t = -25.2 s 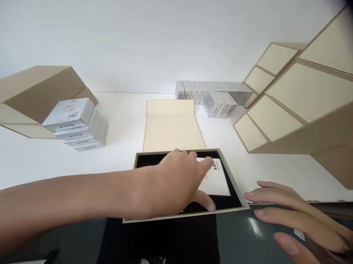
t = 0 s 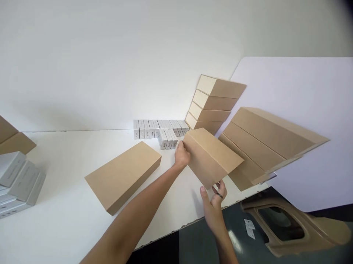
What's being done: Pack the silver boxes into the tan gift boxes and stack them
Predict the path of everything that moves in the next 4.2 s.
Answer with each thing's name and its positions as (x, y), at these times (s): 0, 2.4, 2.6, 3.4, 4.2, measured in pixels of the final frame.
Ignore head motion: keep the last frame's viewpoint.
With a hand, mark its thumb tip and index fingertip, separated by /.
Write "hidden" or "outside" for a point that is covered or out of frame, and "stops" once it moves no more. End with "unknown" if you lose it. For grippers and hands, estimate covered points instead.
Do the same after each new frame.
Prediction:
pair of tan gift boxes: (211, 156) (211, 145) stops
stack of tan gift boxes: (268, 144) (246, 127) (246, 126) (234, 126) (234, 126)
left hand: (191, 145)/(187, 143) (206, 137)/(201, 138) unknown
right hand: (204, 186)/(218, 177) (238, 140)/(234, 141) (240, 141)/(236, 141) (191, 210)/(186, 213) (146, 170)/(161, 152)

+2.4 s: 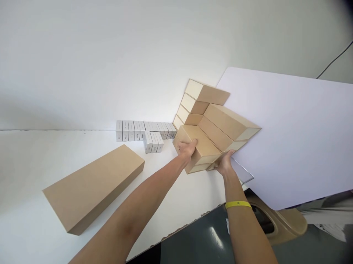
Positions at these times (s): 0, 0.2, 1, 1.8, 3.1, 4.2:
tan gift box: (94, 187) (94, 187) (94, 187) (96, 182) (48, 244) (76, 218)
stack of tan gift boxes: (229, 132) (229, 131) (219, 131) stops
right hand: (221, 145)/(218, 145) (223, 145)/(220, 145) (172, 222)/(167, 224) (126, 177)/(144, 157) (131, 211)/(135, 206) (139, 181)/(147, 175)

